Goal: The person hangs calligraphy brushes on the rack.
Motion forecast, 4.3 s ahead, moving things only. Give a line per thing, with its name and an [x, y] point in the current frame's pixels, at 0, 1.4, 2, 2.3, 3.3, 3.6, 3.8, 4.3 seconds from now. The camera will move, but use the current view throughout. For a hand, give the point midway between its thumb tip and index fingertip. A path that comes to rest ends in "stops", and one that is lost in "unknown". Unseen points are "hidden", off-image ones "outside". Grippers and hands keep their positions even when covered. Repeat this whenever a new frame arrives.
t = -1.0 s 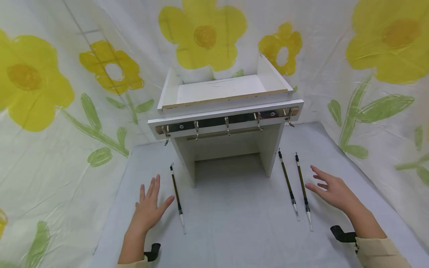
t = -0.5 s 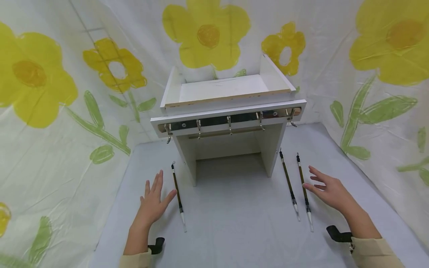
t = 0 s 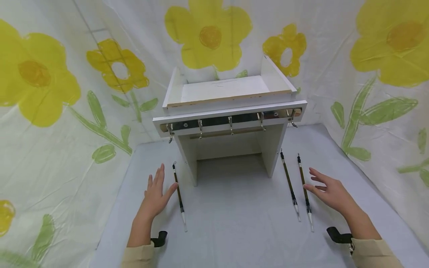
left hand: [167, 175] [173, 159] [174, 156] [175, 154] [181, 155] stops

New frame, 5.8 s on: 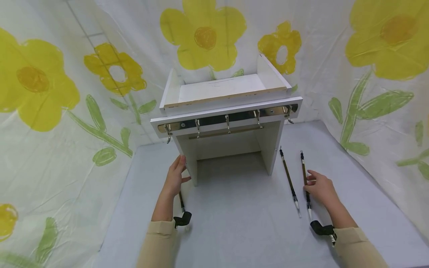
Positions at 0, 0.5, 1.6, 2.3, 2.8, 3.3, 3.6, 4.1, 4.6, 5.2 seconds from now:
brown calligraphy brush: [306, 188] [308, 186] [308, 183] [307, 182] [308, 180] [308, 178] [308, 176] [308, 175] stops
right hand: [304, 180] [306, 179] [303, 181] [301, 177] [302, 176] [303, 172] [303, 171] stops

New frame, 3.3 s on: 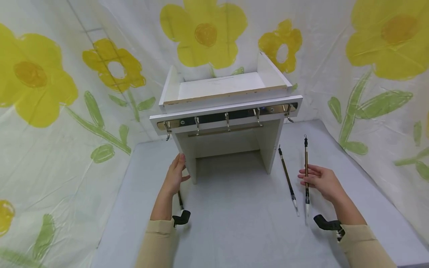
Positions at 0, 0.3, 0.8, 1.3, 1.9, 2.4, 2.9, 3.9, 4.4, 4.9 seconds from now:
brown calligraphy brush: [306, 176] [307, 175] [306, 173] [307, 172] [307, 171] [308, 170] [308, 169] [308, 165] stops
right hand: [301, 171] [302, 170] [302, 169] [303, 169] [302, 167] [303, 166] [303, 165] [302, 162] stops

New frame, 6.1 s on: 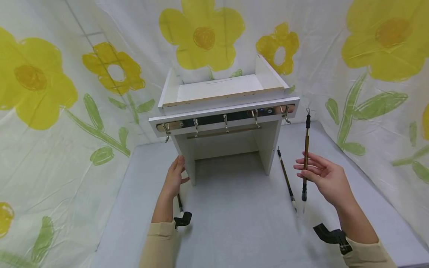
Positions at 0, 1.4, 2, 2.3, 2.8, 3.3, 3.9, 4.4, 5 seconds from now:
brown calligraphy brush: [306, 162] [306, 159] [303, 159] [302, 159] [298, 160] [294, 162] [290, 164] [287, 166] [281, 168]
right hand: [299, 161] [297, 161] [295, 161] [294, 162] [291, 165] [288, 167] [283, 170] [280, 171] [275, 174]

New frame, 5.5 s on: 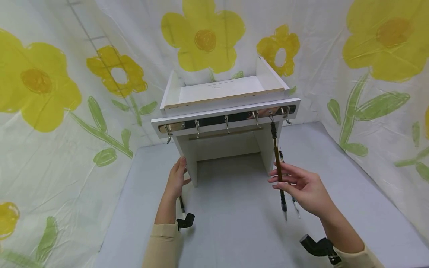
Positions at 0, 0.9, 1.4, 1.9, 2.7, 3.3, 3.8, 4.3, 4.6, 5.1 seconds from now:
brown calligraphy brush: [279, 170] [275, 172] [273, 174] [271, 176] [270, 175] [269, 174] [268, 172] [267, 170] [267, 170] [264, 169]
right hand: [273, 175] [269, 178] [267, 180] [267, 181] [266, 180] [264, 179] [263, 177] [262, 176] [261, 176] [258, 175]

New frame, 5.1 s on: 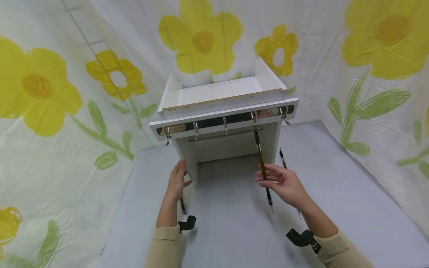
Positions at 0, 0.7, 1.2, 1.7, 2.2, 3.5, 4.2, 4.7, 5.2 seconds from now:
brown calligraphy brush: [263, 170] [262, 167] [258, 165] [256, 164] [255, 163] [255, 156] stops
right hand: [258, 175] [256, 174] [253, 171] [251, 171] [251, 170] [260, 165] [270, 162] [274, 160] [276, 161]

